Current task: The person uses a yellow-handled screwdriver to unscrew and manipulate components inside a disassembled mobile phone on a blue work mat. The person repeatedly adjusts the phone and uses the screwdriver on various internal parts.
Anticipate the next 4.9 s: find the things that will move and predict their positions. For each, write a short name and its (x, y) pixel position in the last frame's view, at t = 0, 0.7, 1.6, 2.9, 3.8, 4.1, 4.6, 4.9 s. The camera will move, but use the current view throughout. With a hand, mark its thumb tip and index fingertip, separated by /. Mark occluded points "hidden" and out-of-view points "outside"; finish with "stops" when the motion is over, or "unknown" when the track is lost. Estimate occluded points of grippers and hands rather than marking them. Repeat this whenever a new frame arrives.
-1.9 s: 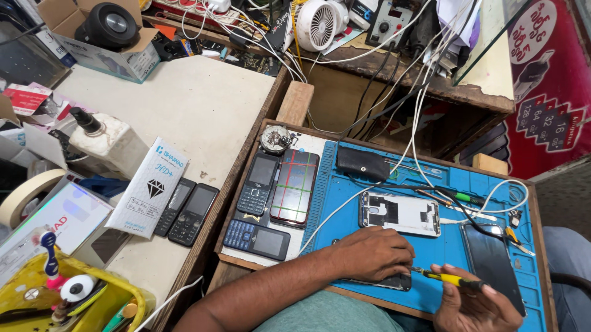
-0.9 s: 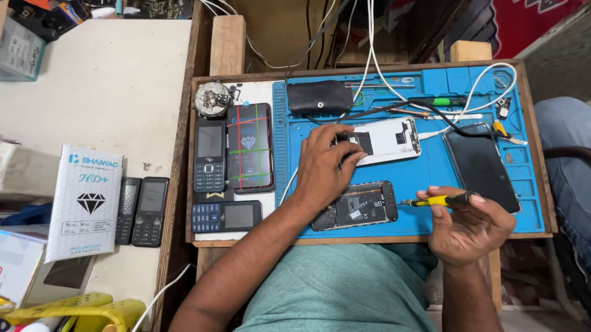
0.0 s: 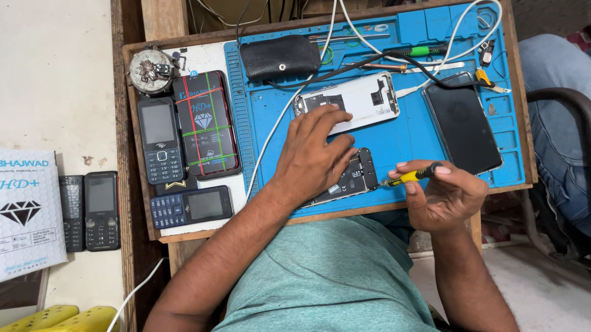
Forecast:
yellow and black screwdriver: (409, 176) (402, 165) (399, 165) (404, 167) (405, 169) stops
left hand: (354, 153)/(348, 143) (365, 179)/(367, 164) (360, 169)/(367, 158) (361, 170)/(367, 158) stops
right hand: (409, 180)/(440, 168) (410, 147)/(392, 139) (398, 154)/(377, 147) (406, 169)/(417, 147) (410, 171)/(422, 151) (410, 169)/(422, 152) (400, 177)/(435, 157) (400, 179)/(426, 161)

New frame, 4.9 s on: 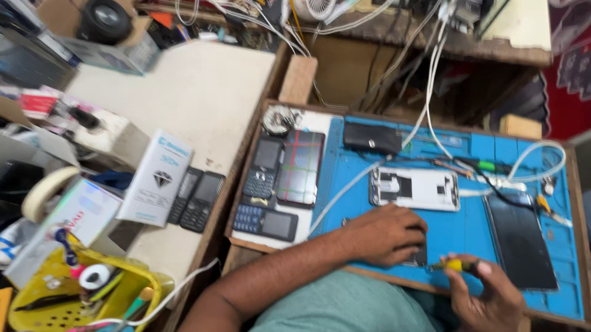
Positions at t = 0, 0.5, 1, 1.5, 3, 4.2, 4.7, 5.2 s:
yellow and black screwdriver: (453, 266) (467, 276) (466, 275) (459, 278) (478, 283) (451, 276) (447, 280) (452, 280)
left hand: (412, 255)/(422, 244) (415, 260)/(424, 250) (414, 259)/(422, 250) (415, 257)/(445, 231) (421, 246)/(419, 239) (384, 188)/(393, 174) (382, 179)/(385, 167) (384, 181)/(385, 160)
right hand: (449, 273)/(480, 262) (458, 281)/(502, 281) (458, 278)/(499, 279) (452, 284)/(491, 282) (471, 285)/(521, 293) (441, 283)/(476, 278) (449, 289)/(472, 276) (453, 289)/(486, 281)

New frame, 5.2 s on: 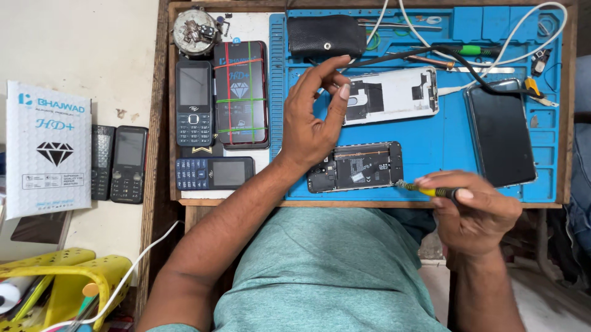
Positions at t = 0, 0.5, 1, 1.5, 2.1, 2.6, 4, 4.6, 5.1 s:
yellow and black screwdriver: (428, 191) (432, 189) (426, 186) (428, 188) (414, 171) (423, 163) (449, 156) (455, 167) (435, 182)
left hand: (346, 90)/(344, 61) (354, 97)/(354, 77) (368, 113)/(368, 104) (372, 125)/(372, 119) (376, 168)/(385, 142) (375, 166)/(385, 143) (391, 181)/(398, 164) (392, 167)/(393, 159) (386, 158)/(383, 150)
right hand: (429, 199)/(466, 186) (434, 198)/(477, 187) (423, 208)/(466, 188) (430, 200)/(463, 190) (415, 178)/(446, 162) (424, 167)/(447, 151) (464, 151)/(462, 138) (450, 169)/(493, 175) (430, 184)/(475, 181)

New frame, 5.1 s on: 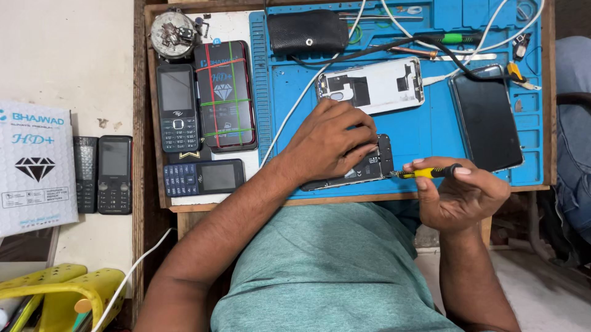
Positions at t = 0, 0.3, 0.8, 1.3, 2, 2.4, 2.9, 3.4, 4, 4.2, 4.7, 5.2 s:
yellow and black screwdriver: (423, 172) (424, 174) (435, 172) (444, 165) (429, 127) (429, 128) (412, 119) (409, 115) (416, 118) (418, 116) (416, 113) (412, 118)
left hand: (374, 152)/(370, 144) (374, 153)/(370, 144) (376, 169)/(379, 155) (385, 180)/(382, 168) (352, 117)/(347, 110) (351, 118)/(344, 111) (348, 110)/(344, 105) (350, 104)/(345, 100) (372, 157)/(367, 134) (376, 158)/(373, 131) (375, 181)/(369, 128) (373, 183)/(367, 134)
right hand: (419, 174)/(462, 168) (421, 175)/(462, 170) (432, 173)/(478, 172) (439, 166)/(490, 164) (420, 129)/(462, 123) (421, 133)/(461, 125) (406, 126)/(441, 107) (404, 120)/(437, 99) (419, 122)/(450, 104) (414, 126)/(453, 102) (413, 120)/(449, 102) (405, 124)/(442, 102)

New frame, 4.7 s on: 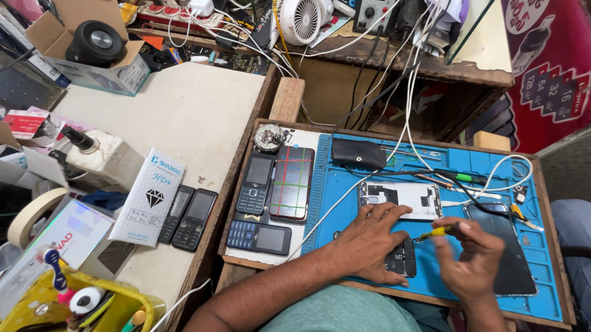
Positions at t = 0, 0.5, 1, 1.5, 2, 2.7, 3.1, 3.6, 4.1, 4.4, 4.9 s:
yellow and black screwdriver: (439, 231) (435, 235) (433, 241) (434, 240) (436, 243) (428, 246) (437, 239) (443, 243) (455, 247) (449, 249) (444, 250)
left hand: (400, 285)/(398, 236) (398, 286)/(396, 241) (398, 289)/(400, 243) (399, 289)/(397, 242) (399, 284)/(401, 247) (402, 269)/(397, 247) (406, 265)/(402, 243) (407, 257)/(404, 247) (380, 209)/(380, 203) (384, 212)/(384, 206) (388, 226)/(390, 221)
right hand: (436, 238)/(465, 228) (429, 239)/(459, 226) (425, 249)/(455, 239) (429, 245)/(457, 233) (423, 249)/(447, 239) (426, 251)/(450, 242) (434, 248)/(464, 233) (445, 244)/(476, 238) (457, 251)/(492, 252) (448, 251)/(483, 249) (443, 251)/(477, 252)

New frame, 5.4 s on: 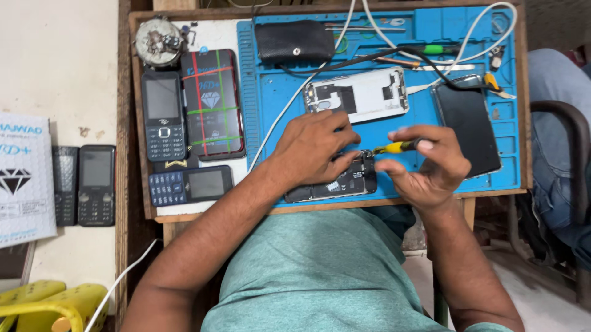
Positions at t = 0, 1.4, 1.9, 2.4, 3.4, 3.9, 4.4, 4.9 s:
yellow and black screwdriver: (394, 148) (382, 141) (385, 135) (389, 136) (388, 132) (392, 132) (400, 132) (400, 135)
right hand: (385, 159)/(426, 144) (381, 148)/(401, 133) (384, 144)/(410, 125) (387, 140)/(418, 121) (391, 142)/(416, 121) (394, 136)/(422, 117) (402, 135)/(432, 118) (402, 140)/(434, 124)

